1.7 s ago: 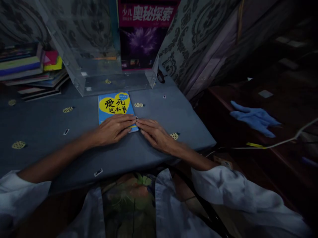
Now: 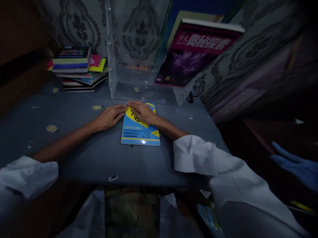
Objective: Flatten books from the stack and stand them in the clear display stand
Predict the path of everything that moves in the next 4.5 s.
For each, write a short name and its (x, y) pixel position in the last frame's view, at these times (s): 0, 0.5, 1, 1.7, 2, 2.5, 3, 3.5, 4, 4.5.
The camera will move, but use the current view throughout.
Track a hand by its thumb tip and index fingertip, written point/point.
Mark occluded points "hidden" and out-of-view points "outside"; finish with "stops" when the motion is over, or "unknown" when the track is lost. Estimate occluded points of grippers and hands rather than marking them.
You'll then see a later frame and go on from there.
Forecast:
left hand: (126, 114)/(131, 112) (121, 142)/(130, 139) (129, 126)/(128, 127) (129, 125)/(132, 112) (134, 120)/(136, 108) (128, 146)/(140, 132) (129, 145)/(139, 135) (131, 145)/(140, 134) (126, 146)/(139, 141) (133, 148)/(149, 147)
right hand: (131, 109)/(124, 105) (125, 114)/(119, 111) (125, 115)/(125, 104) (146, 112)/(146, 104) (147, 111)/(146, 104) (147, 111)/(145, 103) (150, 128)/(146, 117) (149, 138)/(143, 126) (137, 159)/(130, 146) (161, 157)/(153, 141)

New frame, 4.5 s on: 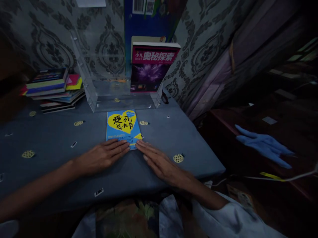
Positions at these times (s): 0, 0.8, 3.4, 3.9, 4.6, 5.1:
left hand: (116, 155)/(132, 151) (102, 159)/(120, 155) unknown

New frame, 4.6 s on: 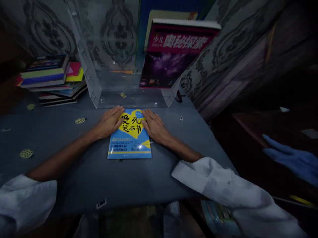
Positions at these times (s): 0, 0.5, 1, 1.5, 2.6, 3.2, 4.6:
blue book with yellow heart: (130, 134) (130, 134) (130, 134) (130, 134) (136, 128) (138, 128) (176, 38)
left hand: (124, 118)/(124, 109) (132, 162)/(135, 139) (119, 150)/(120, 129) (117, 127)/(111, 115) (123, 133)/(125, 116) (125, 139)/(124, 132) (152, 54)/(149, 40)
right hand: (142, 121)/(141, 111) (136, 163)/(140, 133) (144, 159)/(141, 134) (138, 152)/(140, 130) (155, 138)/(154, 131) (156, 138)/(155, 124) unknown

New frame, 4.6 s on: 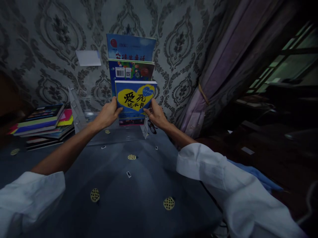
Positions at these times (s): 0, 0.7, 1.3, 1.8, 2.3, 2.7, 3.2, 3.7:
blue book with yellow heart: (135, 100) (135, 109) stops
left hand: (122, 108)/(121, 100) (121, 112)/(117, 110) (120, 109)/(119, 110) (120, 107)/(119, 104) (120, 106)/(119, 105) (120, 106)/(119, 105) (120, 106)/(119, 104) (121, 111)/(119, 108)

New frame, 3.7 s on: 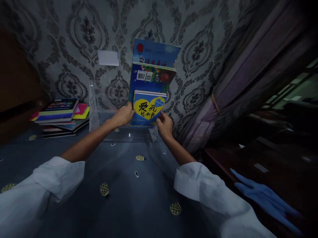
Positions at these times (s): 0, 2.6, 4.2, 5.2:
left hand: (134, 111)/(133, 108) (133, 113)/(135, 105) (137, 115)/(134, 98) (59, 118)/(56, 112)

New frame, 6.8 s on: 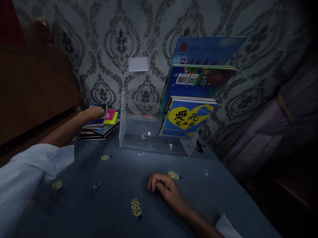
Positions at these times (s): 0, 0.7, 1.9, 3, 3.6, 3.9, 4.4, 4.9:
black book with colorful pictures: (96, 111) (93, 118) (93, 196) (143, 190) stops
left hand: (101, 115)/(100, 117) (96, 127)/(95, 120) (90, 198)/(94, 170) (130, 172)/(131, 161) (132, 173)/(133, 158) (132, 199)/(139, 177) (143, 199)/(152, 184) (152, 233)/(168, 219)
right hand: (154, 184)/(154, 192) (154, 183)/(154, 192) (151, 187)/(145, 193) (136, 172)/(132, 161) (153, 170)/(148, 160) (152, 170)/(147, 160) (154, 166)/(148, 159) (154, 167)/(149, 157)

